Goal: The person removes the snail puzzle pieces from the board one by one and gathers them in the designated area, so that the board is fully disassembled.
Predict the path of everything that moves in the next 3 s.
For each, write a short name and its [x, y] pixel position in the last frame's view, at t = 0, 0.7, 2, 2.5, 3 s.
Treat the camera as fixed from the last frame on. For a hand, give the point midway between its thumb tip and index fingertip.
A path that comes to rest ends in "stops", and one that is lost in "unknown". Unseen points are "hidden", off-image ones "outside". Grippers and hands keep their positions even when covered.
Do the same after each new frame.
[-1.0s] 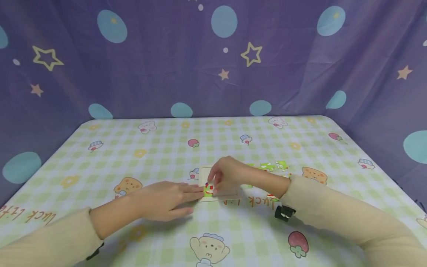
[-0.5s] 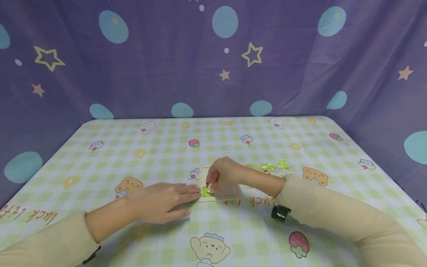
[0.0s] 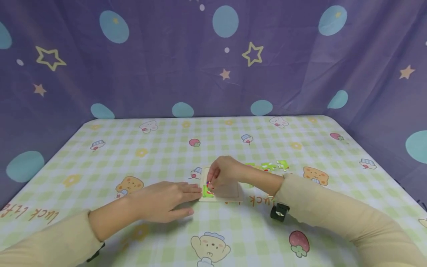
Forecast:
green snail puzzle piece: [208, 191] [210, 190] [246, 183] [258, 193] [258, 195]
left hand: [192, 204] [195, 202] [200, 191] stops
right hand: [207, 186] [207, 184] [242, 177] [252, 187] [253, 189]

